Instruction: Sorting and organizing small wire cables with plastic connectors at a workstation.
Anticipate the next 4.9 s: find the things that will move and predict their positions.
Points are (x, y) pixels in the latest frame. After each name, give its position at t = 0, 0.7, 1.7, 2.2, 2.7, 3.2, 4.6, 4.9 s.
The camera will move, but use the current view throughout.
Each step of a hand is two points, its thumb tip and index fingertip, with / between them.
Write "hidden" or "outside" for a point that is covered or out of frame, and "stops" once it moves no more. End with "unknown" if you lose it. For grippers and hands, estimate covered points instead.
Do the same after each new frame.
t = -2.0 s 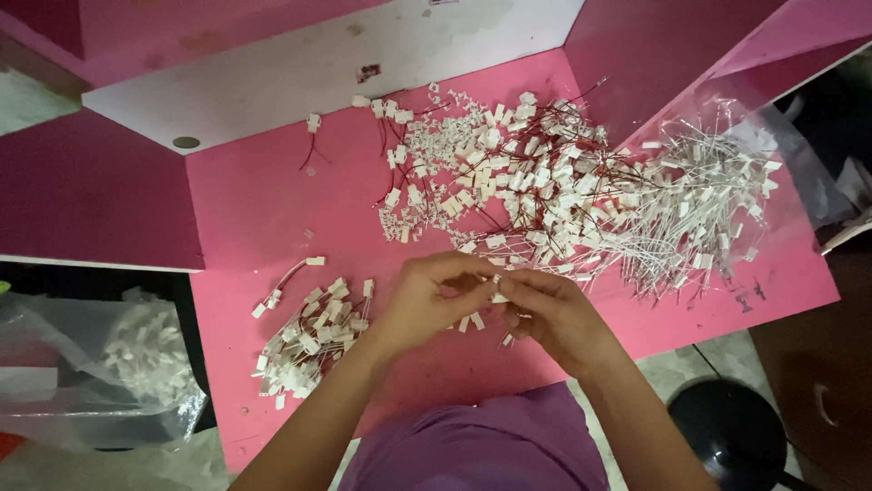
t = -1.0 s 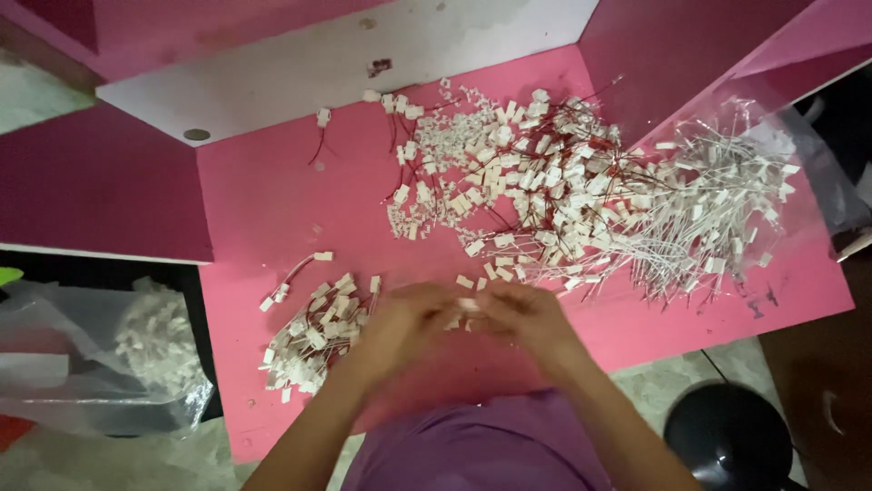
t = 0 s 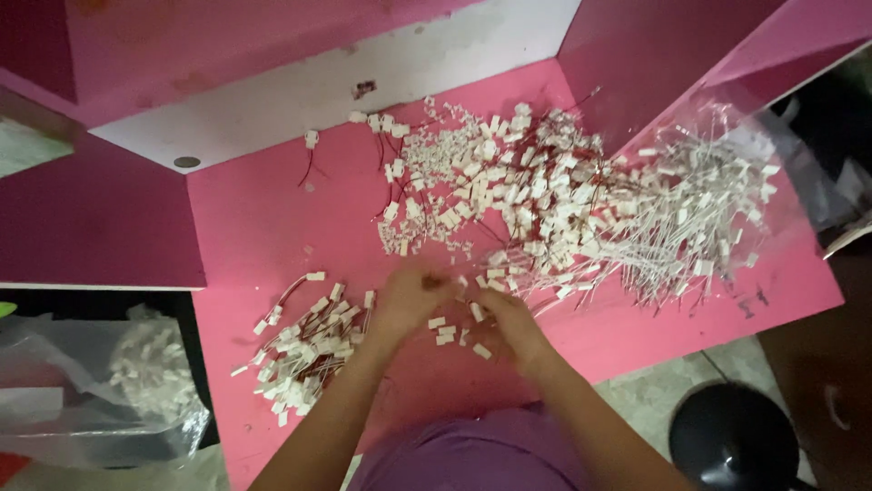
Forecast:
red wire cable with white connector: hidden (472, 329) (468, 325) (465, 326) (472, 327) (482, 326) (483, 323) (484, 315)
white plastic connector housing: hidden hidden hidden (503, 297) (511, 308) (511, 310) (499, 320) (509, 309)
left hand: (464, 285)/(451, 284) (464, 276)/(475, 280) (486, 308)/(483, 303) (473, 315)/(474, 320) (474, 327)/(469, 329) (481, 339)/(467, 341) (476, 331)/(474, 330) (450, 251)/(446, 249)
right hand: (478, 296)/(466, 297) (488, 333)/(479, 330) (510, 285)/(499, 281) (518, 299)/(496, 275) (509, 323)/(492, 301) (520, 315)/(505, 300) (497, 324)/(483, 310) (514, 308)/(504, 301)

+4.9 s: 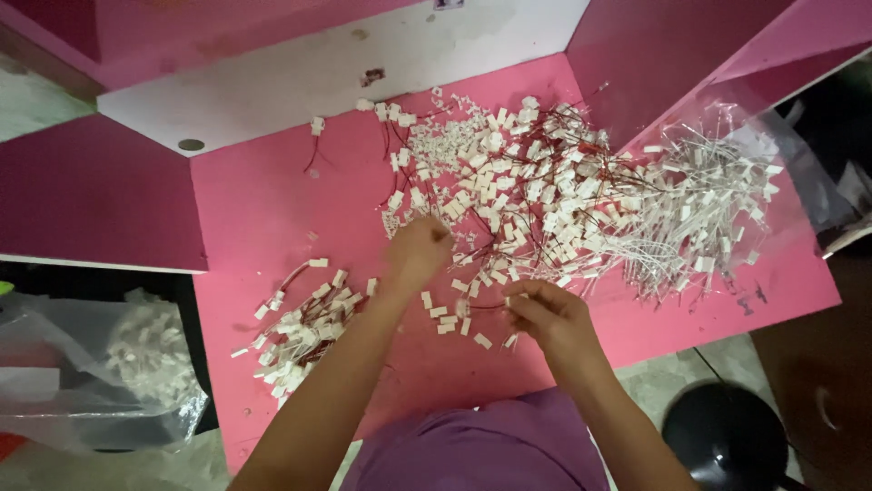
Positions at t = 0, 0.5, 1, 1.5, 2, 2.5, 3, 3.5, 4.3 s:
red wire cable with white connector: (485, 307) (479, 293) (482, 275) (482, 272) (491, 258) (492, 263) (489, 271) (503, 283) (527, 395)
white plastic connector housing: (511, 301) (500, 288) (496, 278) (492, 267) (500, 248) (496, 254) (494, 265) (508, 280) (519, 362)
left hand: (452, 244)/(448, 242) (456, 246)/(442, 242) (475, 247)/(475, 248) (479, 255)/(483, 237) (485, 254)/(488, 236) (485, 264)/(486, 248) (479, 279)/(484, 256) (499, 287)/(503, 266) (486, 324)/(487, 330)
right hand: (515, 301)/(506, 294) (506, 278)/(497, 280) (489, 259)/(483, 261) (495, 255)/(486, 257) (514, 241)/(509, 242) (511, 250)/(509, 248) (512, 258)/(509, 258) (525, 270)/(520, 269) (499, 335)/(499, 356)

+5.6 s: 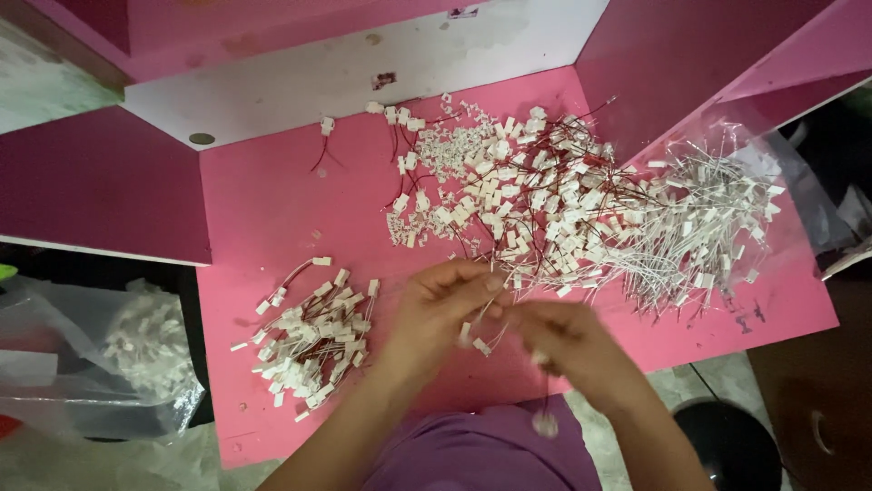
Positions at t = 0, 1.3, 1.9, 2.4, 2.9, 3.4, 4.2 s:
red wire cable with white connector: (544, 389) (517, 334) (512, 314) (506, 312) (497, 307) (490, 317) (491, 329)
white plastic connector housing: (540, 357) (540, 309) (530, 307) (517, 305) (505, 303) (523, 307) (502, 313)
white wire cable with white plug: (478, 311) (498, 334) (467, 350) (460, 350) (477, 320) (470, 317) (468, 329)
left hand: (489, 281)/(500, 278) (511, 329)/(502, 337) (511, 329)/(505, 338) (506, 320)/(503, 327) (498, 310)/(496, 317) (468, 291)/(467, 302) (446, 261)/(443, 262)
right hand: (511, 322)/(498, 320) (540, 273)/(530, 288) (526, 276)/(531, 273) (518, 280)/(515, 281) (519, 296)/(507, 285) (538, 294)/(523, 294) (504, 296)/(498, 309)

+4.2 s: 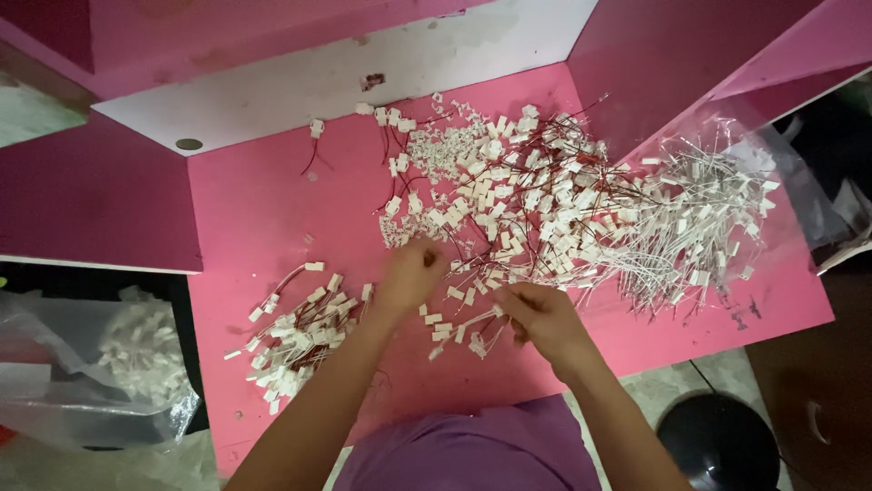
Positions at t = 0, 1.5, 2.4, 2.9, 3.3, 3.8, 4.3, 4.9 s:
red wire cable with white connector: (486, 327) (490, 297) (306, 328) hidden hidden hidden hidden hidden
white plastic connector housing: (497, 311) (499, 291) hidden hidden hidden hidden hidden hidden
red two-wire lead with white connector: hidden hidden hidden (400, 203) (396, 249) (389, 276) (423, 276) (525, 259)
handful of white connector housings: (439, 326) (439, 326) (439, 326) (439, 326) (439, 326) (449, 315) (458, 303) (607, 271)
left hand: (440, 259)/(438, 260) (486, 302)/(493, 281) (322, 317)/(315, 303) (427, 231)/(438, 211) (403, 256)/(404, 250) (389, 285)/(403, 282) (419, 279)/(442, 276) (514, 280)/(529, 284)
right hand: (499, 294)/(493, 307) (515, 282)/(505, 283) (508, 278)/(502, 275) (520, 265)/(515, 263) (513, 259)/(506, 251) (425, 334)/(414, 319) (455, 293)/(445, 282) (565, 231)/(543, 237)

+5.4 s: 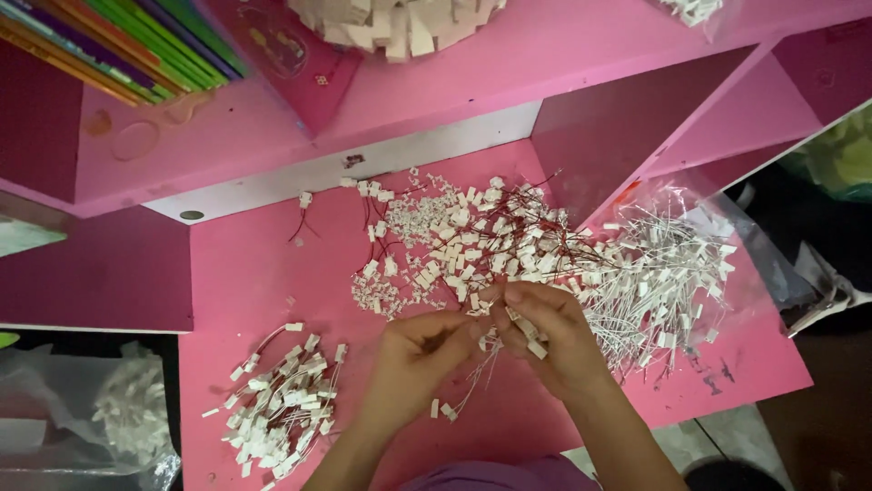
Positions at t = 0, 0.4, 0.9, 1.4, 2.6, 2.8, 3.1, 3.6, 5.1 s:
red two-wire lead with white connector: (477, 325) (477, 324) (476, 328) (466, 329) (474, 355) (482, 345) (490, 344) (485, 344) (462, 354)
handful of white connector housings: (529, 336) (528, 336) (521, 342) (509, 350) (532, 358) (534, 354) (536, 354) (536, 336) (527, 345)
left hand: (472, 332)/(482, 326) (467, 325)/(479, 326) (471, 338)/(479, 332) (455, 338)/(466, 343) (463, 360)/(469, 368) (469, 355)/(472, 362) (480, 354)/(479, 361) (479, 348)/(475, 359) (412, 322)/(412, 323)
right hand: (511, 297)/(491, 300) (501, 309)/(490, 306) (497, 314)/(485, 307) (504, 313)/(474, 296) (520, 317)/(501, 307) (519, 312)/(499, 296) (519, 308)/(514, 308) (500, 318)/(503, 319) (491, 327)/(488, 334)

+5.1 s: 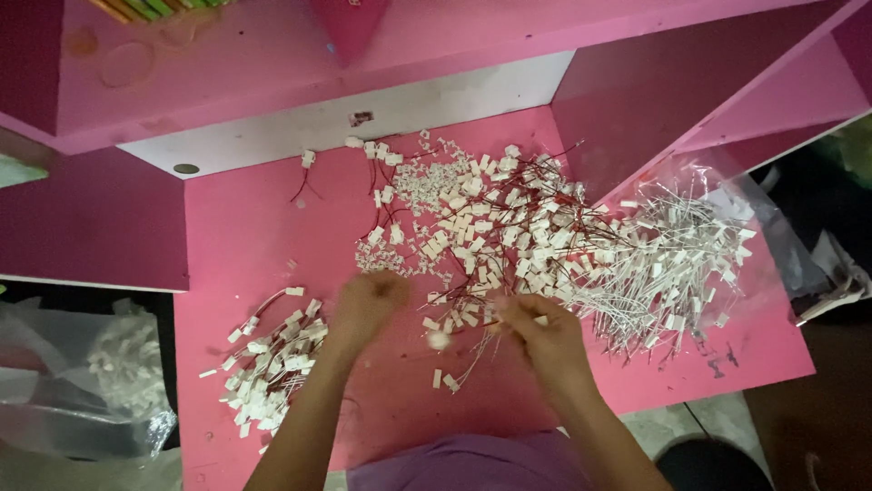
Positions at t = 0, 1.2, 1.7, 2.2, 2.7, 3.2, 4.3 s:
red two-wire lead with white connector: (467, 327) (453, 312) (453, 314) (451, 315) (450, 314) (464, 303) (453, 301)
left hand: (414, 292)/(414, 292) (416, 259)/(413, 254) (413, 261)/(409, 256) (406, 263)/(400, 259) (412, 263)/(401, 264) (459, 287)/(460, 282) (464, 306)/(461, 282)
right hand: (500, 301)/(496, 308) (483, 280)/(474, 291) (482, 283)/(473, 289) (479, 282)/(469, 290) (478, 286)/(467, 291) (475, 288)/(466, 290) (482, 280)/(476, 289)

